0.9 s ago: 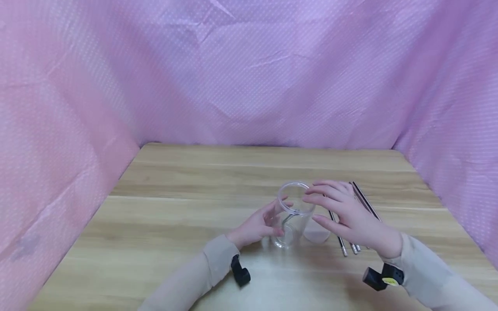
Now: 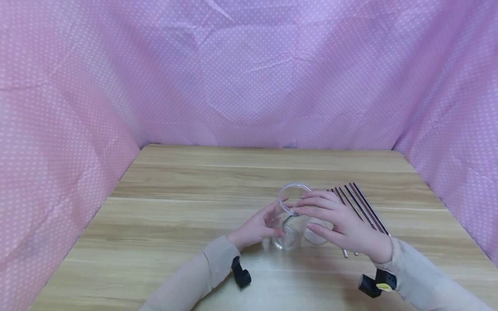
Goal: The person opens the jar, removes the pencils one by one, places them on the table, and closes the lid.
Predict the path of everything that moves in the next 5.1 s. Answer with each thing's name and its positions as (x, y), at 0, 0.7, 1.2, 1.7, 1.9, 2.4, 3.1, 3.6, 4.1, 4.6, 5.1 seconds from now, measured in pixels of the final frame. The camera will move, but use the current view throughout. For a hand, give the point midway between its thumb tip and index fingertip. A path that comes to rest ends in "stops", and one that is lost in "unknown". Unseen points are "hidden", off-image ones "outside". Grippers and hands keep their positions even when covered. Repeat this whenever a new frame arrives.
dark striped pencil: (286, 224) (287, 225) (290, 235) (289, 231) (289, 230) (288, 229) (290, 226) (301, 206) (302, 200) (301, 195) (305, 180)
left hand: (286, 217) (289, 225) (297, 238) (297, 239) (297, 238) (296, 237) (291, 234) stops
right hand: (300, 219) (306, 230) (318, 239) (311, 224) (307, 224) (300, 218) (293, 205) (303, 172) (302, 160) (298, 153) (301, 137)

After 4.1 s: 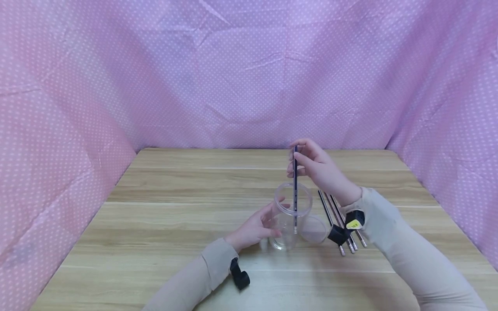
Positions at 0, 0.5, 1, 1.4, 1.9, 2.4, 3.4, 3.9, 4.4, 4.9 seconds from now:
dark striped pencil: (296, 190) (294, 186) (294, 168) (294, 161) (311, 165) (348, 198) (377, 201) (380, 203) (374, 207) (372, 207)
right hand: (291, 150) (287, 144) (290, 130) (297, 125) (311, 129) (334, 159) (359, 172) (365, 176) (358, 181) (356, 182)

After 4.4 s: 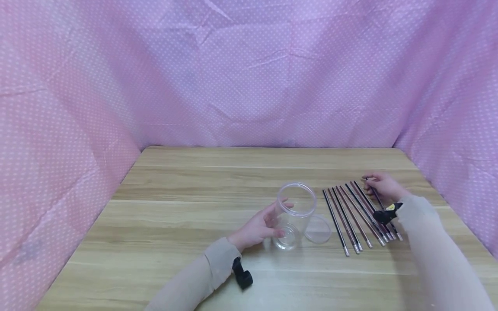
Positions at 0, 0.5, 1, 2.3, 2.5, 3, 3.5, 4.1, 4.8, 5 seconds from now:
translucent round jar lid: (317, 230) (317, 230) (317, 230) (317, 230) (317, 230) (317, 230) (317, 230) (317, 230) (315, 230) (322, 218)
right hand: (365, 181) (363, 181) (361, 183) (359, 176) (353, 177) (337, 185) (322, 209) (310, 233) (311, 230) (319, 222)

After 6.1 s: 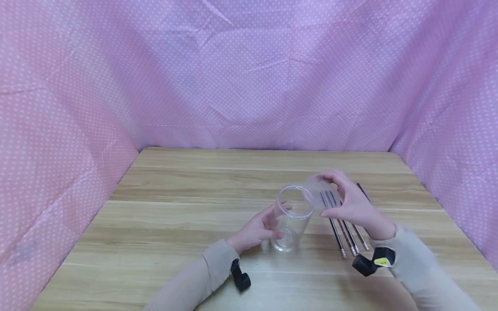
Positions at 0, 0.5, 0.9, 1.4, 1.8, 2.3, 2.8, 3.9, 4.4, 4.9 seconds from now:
translucent round jar lid: (321, 194) (305, 199) (299, 201) stops
right hand: (317, 197) (300, 200) (295, 202) (295, 205) (298, 199) (299, 197) (298, 199) (300, 194) (300, 198) (302, 203)

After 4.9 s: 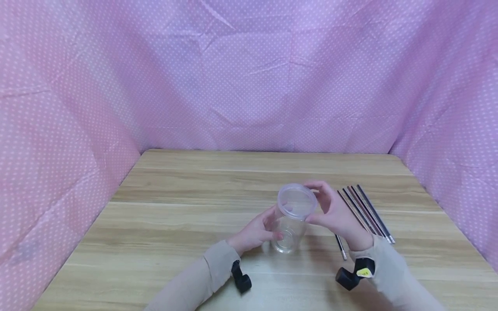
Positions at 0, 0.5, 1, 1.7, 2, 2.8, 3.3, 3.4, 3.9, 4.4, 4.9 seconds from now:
right hand: (302, 203) (307, 191) (301, 195) (304, 201) (305, 205) (299, 200) (298, 205) (297, 206) (301, 198) (302, 197) (302, 201)

